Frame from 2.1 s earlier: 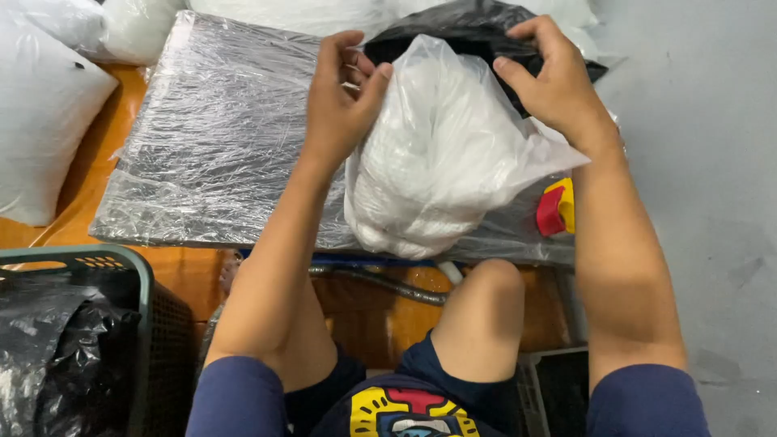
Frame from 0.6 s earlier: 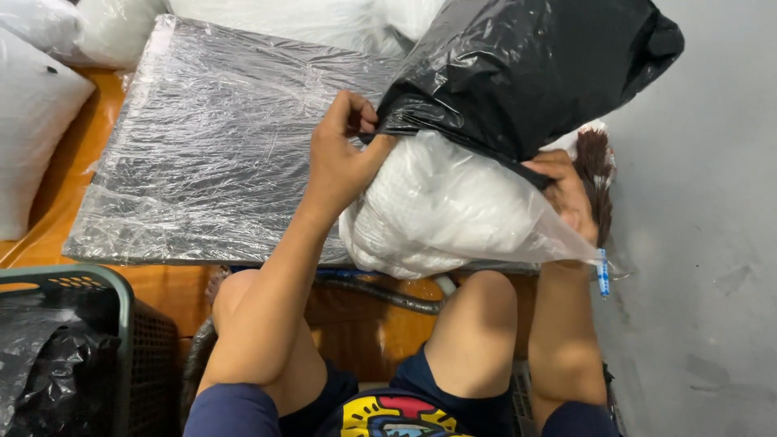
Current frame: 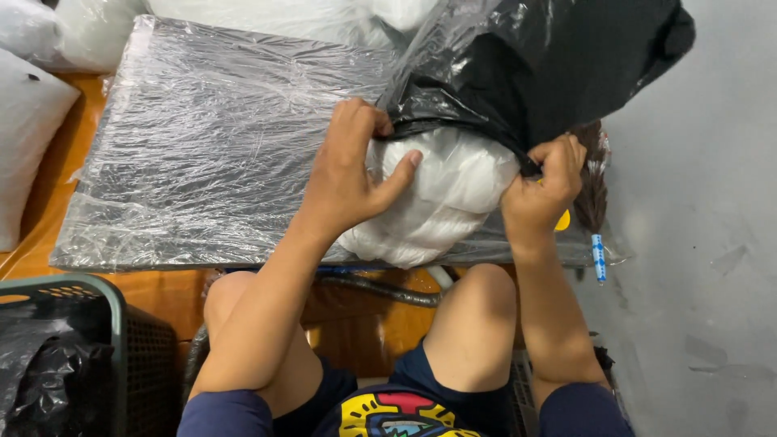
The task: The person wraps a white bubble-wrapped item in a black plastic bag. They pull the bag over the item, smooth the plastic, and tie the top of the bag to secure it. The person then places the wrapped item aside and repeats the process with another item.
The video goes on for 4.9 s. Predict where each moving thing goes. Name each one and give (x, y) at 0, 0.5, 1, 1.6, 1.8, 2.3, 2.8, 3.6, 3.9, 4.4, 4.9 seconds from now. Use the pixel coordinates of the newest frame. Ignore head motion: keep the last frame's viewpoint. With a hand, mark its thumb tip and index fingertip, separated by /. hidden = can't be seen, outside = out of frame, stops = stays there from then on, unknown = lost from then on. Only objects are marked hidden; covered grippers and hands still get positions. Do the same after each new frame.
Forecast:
black plastic bag: (534, 70) (507, 78) (533, 89) (529, 94) (531, 97) (556, 110) (480, 216) (476, 325) (472, 319) (470, 317) (461, 317)
white plastic-wrapped bundle: (431, 194) (431, 197) (429, 207) (415, 208) (413, 210) (424, 220) (421, 120) (407, 179) (404, 179) stops
left hand: (417, 153)/(386, 139) (407, 142)/(372, 148) (412, 173)/(382, 156) (384, 130)/(370, 101) (378, 130)/(365, 103) (413, 161)/(390, 127) (381, 165)/(366, 163) (389, 265)/(380, 242) (390, 243)/(383, 245) (395, 255)/(390, 242) (396, 244)/(397, 237)
right hand: (528, 145)/(533, 170) (511, 207)/(527, 165) (515, 180)/(526, 175) (519, 179)/(523, 184) (519, 180)/(511, 175) (542, 178)/(537, 178) (515, 191)/(509, 186) (486, 255)/(489, 242) (485, 247)/(490, 242) (496, 243)/(496, 236) (432, 260)/(430, 245)

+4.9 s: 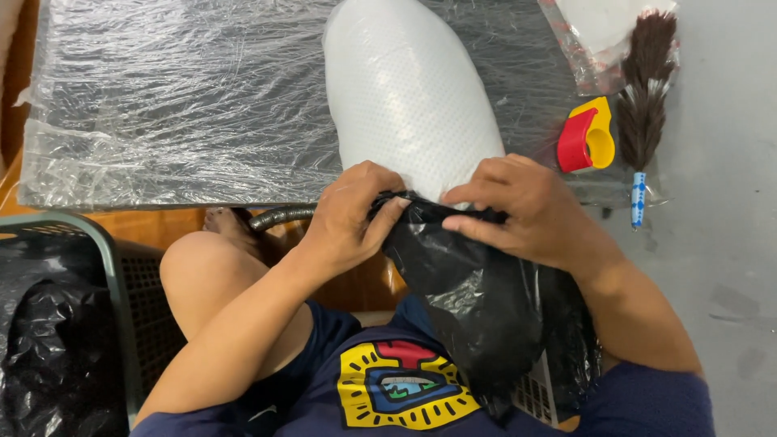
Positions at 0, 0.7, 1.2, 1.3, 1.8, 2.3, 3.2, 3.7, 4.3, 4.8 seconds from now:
black plastic bag: (476, 291) (473, 297) (483, 283) (483, 282) (484, 263) (486, 265) (465, 247) (459, 227) (537, 46) outside
white plastic-wrapped bundle: (410, 107) (411, 105) (408, 102) (406, 103) (399, 91) (401, 87) (398, 75) (392, 59) (381, 150) (398, 94)
left hand: (403, 198)/(404, 189) (419, 197)/(425, 182) (439, 190)/(445, 183) (440, 190)/(448, 183) (423, 160)/(431, 150) (429, 168)/(418, 173) (396, 135)/(370, 149) (380, 101)/(360, 116) outside outside
right hand: (446, 221)/(444, 203) (465, 209)/(468, 207) (485, 190)/(500, 190) (491, 191)/(499, 188) (484, 155)/(494, 153) (496, 148)/(499, 140) (501, 162)/(500, 160) (498, 112)/(495, 117) (534, 22)/(519, 31) (544, 18)/(525, 5)

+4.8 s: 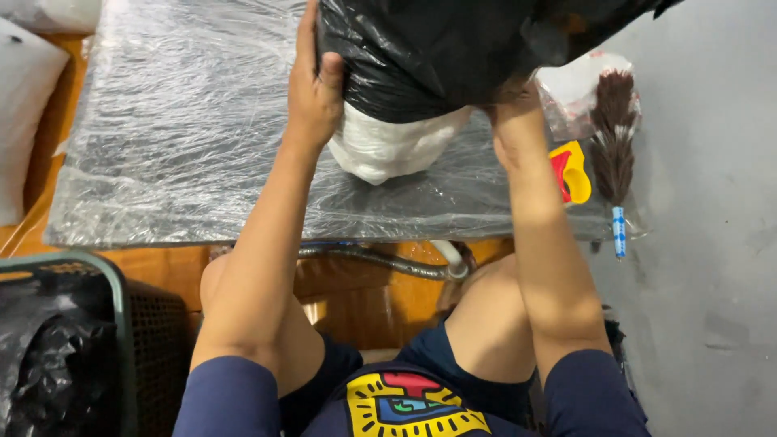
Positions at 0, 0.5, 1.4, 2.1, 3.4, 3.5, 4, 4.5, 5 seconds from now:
black plastic bag: (455, 51) (430, 47) (428, 53) (427, 38) (410, 49) (410, 47) (403, 49) (416, 50) (425, 49)
white plastic-wrapped bundle: (391, 140) (400, 120) (394, 121) (416, 141) (414, 190) (416, 190) (412, 192) (412, 192) (421, 190)
left hand: (331, 59)/outside (374, 69)/outside (376, 89)/(340, 1) (385, 46)/(341, 39) (429, 116)/(403, 84) (429, 115)/(407, 92) (423, 117)/(406, 102) (423, 113)/(407, 103) (407, 113)/(364, 71)
right hand: (512, 78)/(495, 68) (478, 73)/(479, 62) (455, 96)/(474, 53) (473, 87)/(510, 45) (456, 99)/(458, 95) (452, 102)/(452, 94) (447, 92)/(445, 93) (454, 104)/(454, 105) (457, 104)/(451, 96)

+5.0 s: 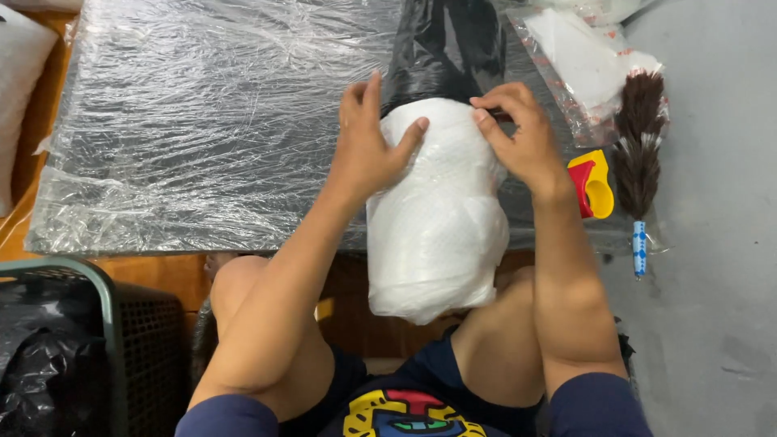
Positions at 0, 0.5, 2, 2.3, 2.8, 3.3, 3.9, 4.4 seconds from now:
black plastic bag: (447, 51) (458, 54) (411, 57) (408, 52) (400, 55) (404, 59) (405, 54) (381, 55)
white plastic-wrapped bundle: (435, 206) (458, 208) (402, 213) (403, 213) (403, 212) (386, 213) (411, 203) (402, 199)
left hand: (424, 124)/(376, 74) (467, 136)/(429, 105) (415, 114)/(339, 93) (403, 119)/(333, 97) (399, 118)/(331, 97) (370, 115)/(326, 99) (355, 123)/(330, 106) (440, 187)/(398, 128)
right hand: (478, 114)/(472, 104) (483, 113)/(474, 91) (464, 114)/(453, 105) (441, 123)/(446, 104) (445, 112)/(442, 116) (436, 140)/(429, 135) (467, 113)/(471, 99) (436, 121)/(435, 98)

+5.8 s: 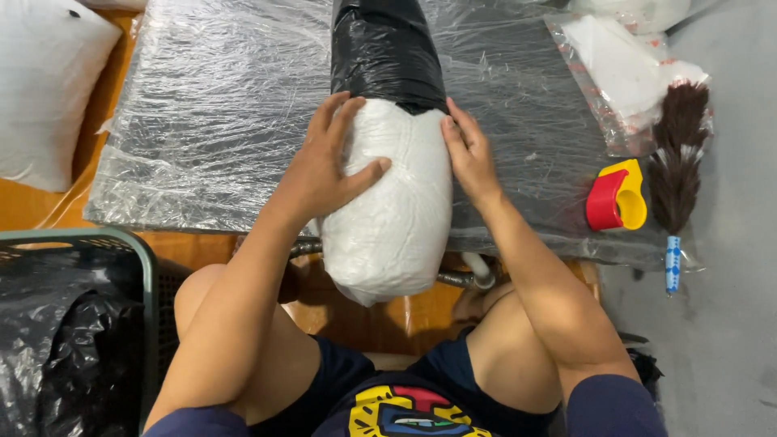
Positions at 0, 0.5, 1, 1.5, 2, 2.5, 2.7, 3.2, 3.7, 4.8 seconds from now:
black plastic bag: (386, 55) (410, 55) (387, 42) (369, 47) (367, 57) (364, 60) (369, 62) (353, 61) (416, 54) (381, 50)
white plastic-wrapped bundle: (388, 188) (415, 188) (394, 175) (383, 175) (373, 186) (367, 190) (364, 193) (353, 183) (417, 187) (389, 188)
left hand: (388, 171)/(365, 103) (380, 172)/(360, 115) (389, 122)/(344, 91) (375, 121)/(340, 94) (361, 121)/(329, 115) (354, 119)/(322, 121) (351, 121)/(318, 127) (338, 106)/(294, 120) (361, 116)/(353, 93) (365, 113)/(353, 120)
right hand: (447, 119)/(447, 100) (456, 103)/(468, 83) (438, 111)/(444, 90) (436, 106)/(441, 108) (414, 113)/(435, 132) (397, 129)/(409, 115) (389, 133)/(407, 139) (419, 122)/(422, 100) (462, 115)/(470, 106) (399, 124)/(391, 97)

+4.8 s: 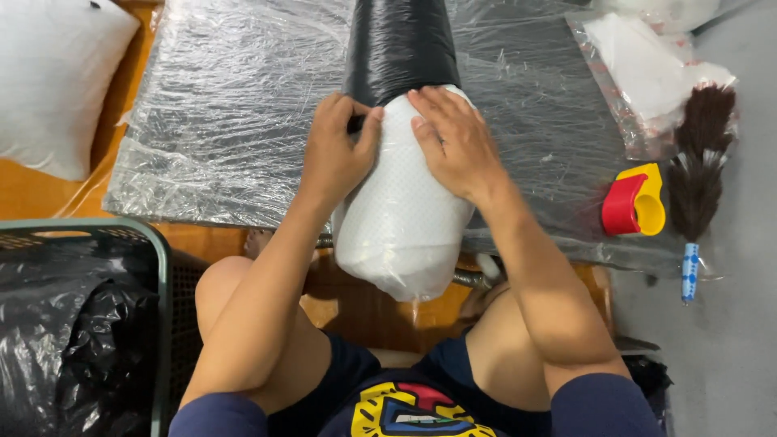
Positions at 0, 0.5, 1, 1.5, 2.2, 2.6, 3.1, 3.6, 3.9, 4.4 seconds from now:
black plastic bag: (401, 49) (387, 39) (403, 38) (404, 46) (394, 51) (390, 53) (389, 56) (401, 57) (396, 56) (386, 54)
white plastic-wrapped bundle: (403, 188) (383, 181) (415, 190) (422, 191) (423, 192) (424, 194) (423, 194) (418, 198) (412, 197) (401, 197)
left hand: (382, 112)/(369, 119) (365, 126)/(331, 118) (415, 137)/(402, 91) (449, 152)/(433, 111) (451, 148)/(431, 112) (454, 148)/(432, 111) (453, 146)/(430, 110) (440, 147)/(427, 112) (425, 149)/(416, 106) (399, 101)/(374, 103)
right hand: (415, 124)/(409, 96) (444, 105)/(435, 100) (428, 103)/(446, 68) (438, 120)/(433, 121) (438, 98)/(439, 89) (427, 102)/(429, 85) (427, 85)/(432, 84) (435, 111)/(433, 107) (466, 108)/(467, 99) (420, 128)/(419, 131)

